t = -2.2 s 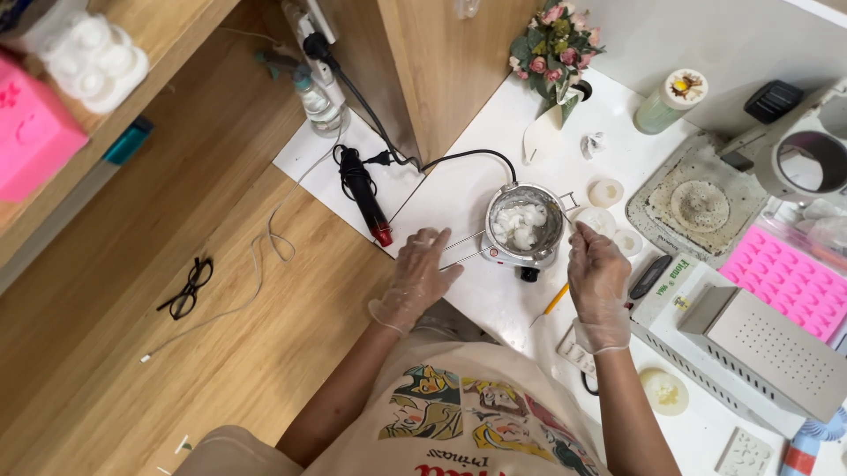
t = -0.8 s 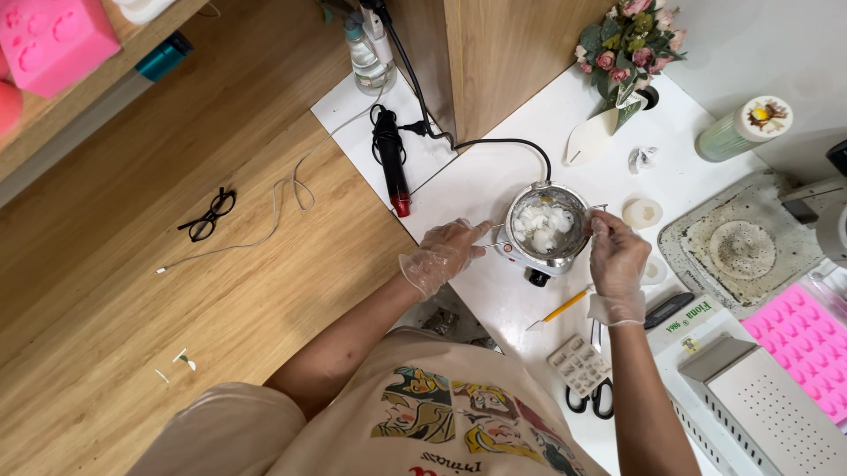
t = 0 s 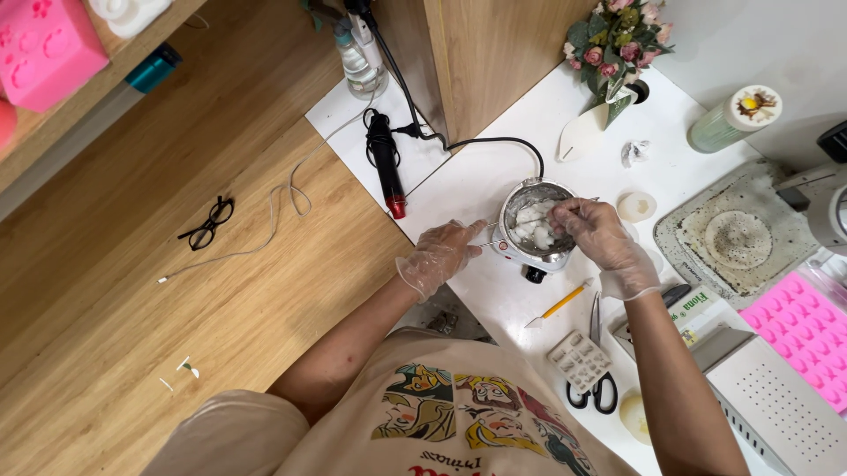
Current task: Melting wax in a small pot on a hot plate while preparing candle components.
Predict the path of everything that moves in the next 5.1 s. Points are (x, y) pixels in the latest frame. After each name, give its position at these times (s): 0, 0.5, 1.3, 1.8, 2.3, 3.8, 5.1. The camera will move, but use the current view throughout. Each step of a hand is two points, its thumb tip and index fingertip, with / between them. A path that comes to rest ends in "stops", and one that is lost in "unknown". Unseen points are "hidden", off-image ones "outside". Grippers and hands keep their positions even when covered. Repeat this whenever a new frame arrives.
gold metal stirring spoon: (540, 219) (563, 237) (527, 247) (556, 240) (542, 259) (538, 252) (568, 227)
left hand: (478, 252)/(482, 222) (475, 252)/(477, 223) (468, 257)/(470, 226) (468, 257)/(472, 227) (468, 258)/(473, 228) (459, 258)/(463, 232) (460, 257)/(463, 232)
right hand: (560, 212)/(553, 215) (584, 226)/(576, 236) (535, 251)/(534, 248) (577, 231)/(568, 233) (561, 263)/(559, 258) (554, 256)/(552, 255) (584, 242)/(583, 237)

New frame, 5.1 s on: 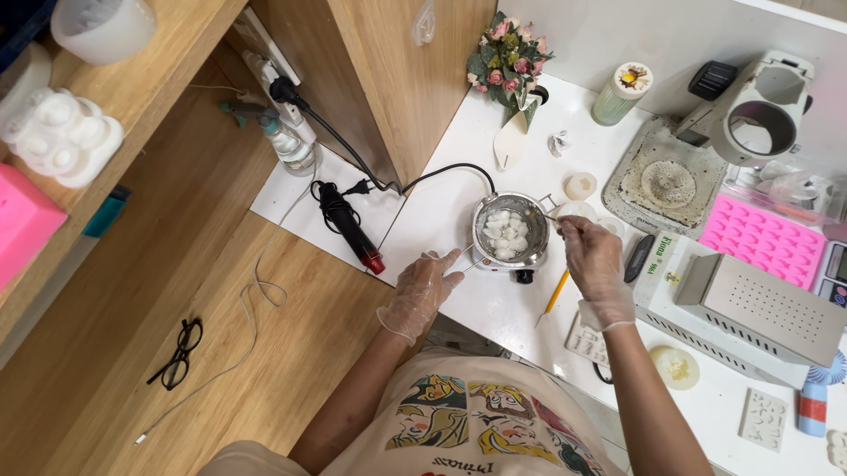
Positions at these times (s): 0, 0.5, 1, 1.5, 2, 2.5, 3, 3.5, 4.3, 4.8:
gold metal stirring spoon: (545, 217) (533, 241) (527, 237) (533, 234) (534, 236) (522, 228) (523, 253) (545, 237) (563, 254) (563, 254)
left hand: (461, 277)/(455, 254) (460, 275)/(452, 253) (461, 276)/(452, 253) (460, 276)/(453, 253) (460, 276)/(452, 255) (460, 276)/(453, 254) (459, 275)/(453, 252) (460, 276)/(452, 253) (438, 294)/(421, 271) (429, 307)/(417, 287)
right hand: (565, 224)/(560, 221) (563, 236)/(550, 240) (541, 238)/(537, 241) (554, 233)/(551, 234) (546, 236)/(537, 235) (550, 228)/(539, 231) (545, 256)/(536, 256) (560, 258)/(583, 232) (525, 279)/(527, 286) (548, 311)/(563, 311)

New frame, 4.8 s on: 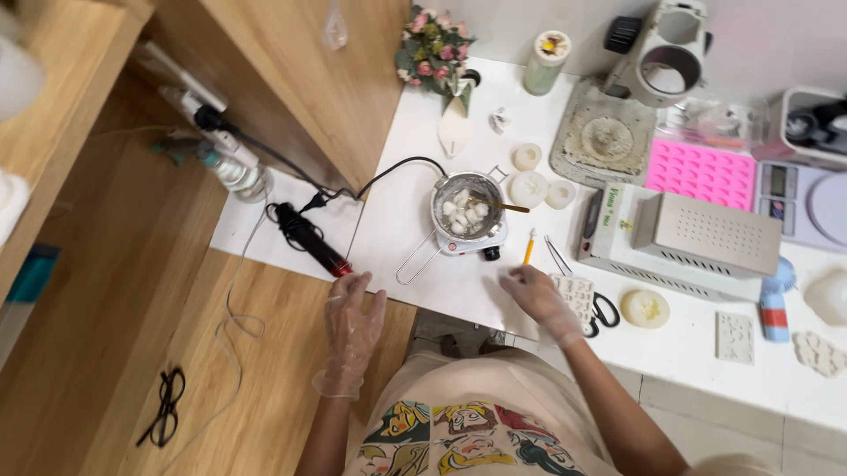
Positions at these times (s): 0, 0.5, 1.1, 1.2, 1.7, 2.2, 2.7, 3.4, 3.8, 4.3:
left hand: (382, 293)/(367, 275) (395, 280)/(388, 256) (454, 320)/(452, 297) (475, 333)/(474, 313) (532, 394)/(536, 379) (502, 380)/(499, 363) (527, 355)/(529, 339) (560, 355)/(542, 347) (599, 352)/(579, 344) (579, 331)/(564, 326)
right hand: (504, 278)/(520, 276) outside outside outside (595, 362)/(597, 356) (609, 363)/(610, 358) (748, 362)/(751, 354) outside (816, 213)/(810, 208) (807, 221)/(801, 221)

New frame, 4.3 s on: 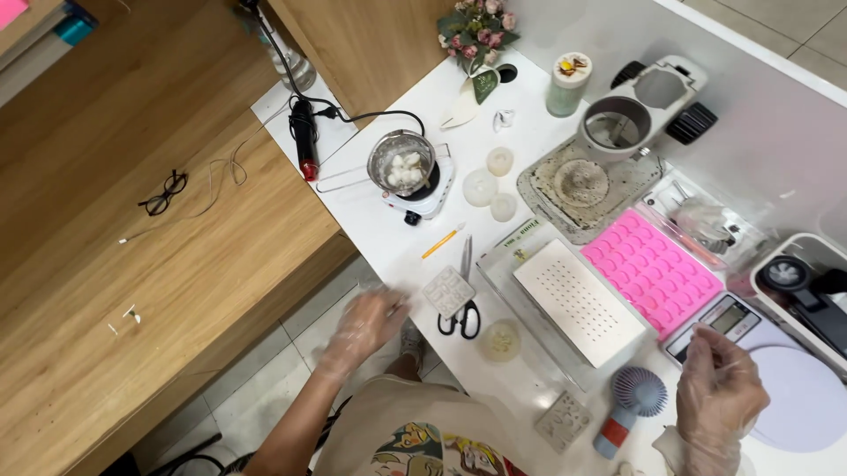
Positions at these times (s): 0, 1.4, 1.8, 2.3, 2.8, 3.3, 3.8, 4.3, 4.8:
crumpled white tissue: (503, 120) hidden (360, 264) (430, 299) (418, 287) (403, 273) (398, 275) (394, 277) (401, 274)
black-handled scissors: (462, 299) (458, 267) (447, 274) stops
right hand: (699, 343)/(702, 343) (455, 286)/(474, 281) (444, 273)/(463, 268) (460, 293)/(467, 284) (502, 355)/(505, 343) (491, 338)/(492, 327) (480, 341)/(480, 336) (477, 334)/(477, 327) (476, 347)/(477, 340)

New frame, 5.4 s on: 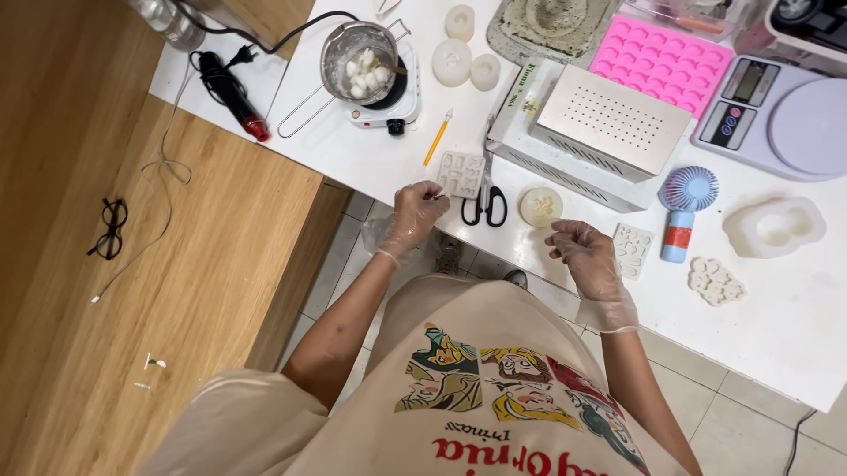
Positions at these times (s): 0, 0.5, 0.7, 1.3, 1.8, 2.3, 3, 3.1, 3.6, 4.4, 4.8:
crumpled white tissue: (441, 194) (439, 211) (441, 216) (441, 206) (446, 175) (382, 205) (443, 180) (434, 144) outside (544, 156) (513, 186)
black-handled scissors: (486, 186) (486, 186) (482, 185) (491, 184) (489, 167) (486, 168) (459, 186) stops
white square silicone mold with block cavities: (461, 173) (461, 173) (461, 173) (461, 173) (457, 141) (436, 151) stops
left hand: (449, 204)/(446, 199) (450, 216)/(441, 207) (450, 222)/(442, 213) (450, 210)/(448, 203) (455, 187)/(457, 175) (387, 211)/(388, 201) (446, 183)/(448, 171) (443, 147)/(442, 133) outside (538, 152)/(541, 147) (508, 177)/(511, 174)
right hand: (557, 237)/(551, 228) (498, 226)/(491, 214) (491, 227)/(501, 214) (501, 225)/(512, 218) (494, 217)/(506, 212) (495, 222)/(505, 216) (466, 203)/(474, 171) (485, 199)/(487, 172) (632, 192)/(629, 177) (555, 170)/(549, 172) (498, 216)/(502, 220)

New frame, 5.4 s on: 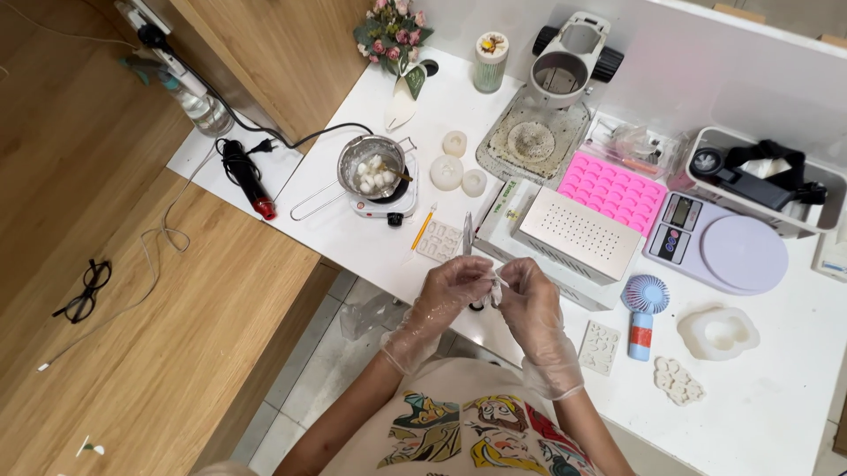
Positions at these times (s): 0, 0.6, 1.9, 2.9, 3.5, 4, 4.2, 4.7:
crumpled white tissue: (495, 283) (322, 208) (339, 198) stops
yellow craft knife: (422, 230) (422, 230) (422, 230) (553, 313) (586, 321) (593, 314) (591, 316) (583, 321)
round yellowish silicone mold: (529, 286) (529, 286) (517, 304) (520, 342) stops
left hand: (485, 282)/(489, 269) (318, 212)/(315, 203) (407, 245)/(399, 235) (486, 308)/(479, 295) (503, 282)/(514, 255) (504, 282)/(515, 260) (500, 286)/(512, 263) (482, 311)/(498, 287)
right hand: (500, 289)/(498, 278) (511, 329)/(530, 327) (502, 288)/(520, 280) (549, 310)/(539, 311) (588, 318)/(584, 312) (590, 308)/(587, 306) (588, 311)/(584, 308) (581, 313)/(574, 314)

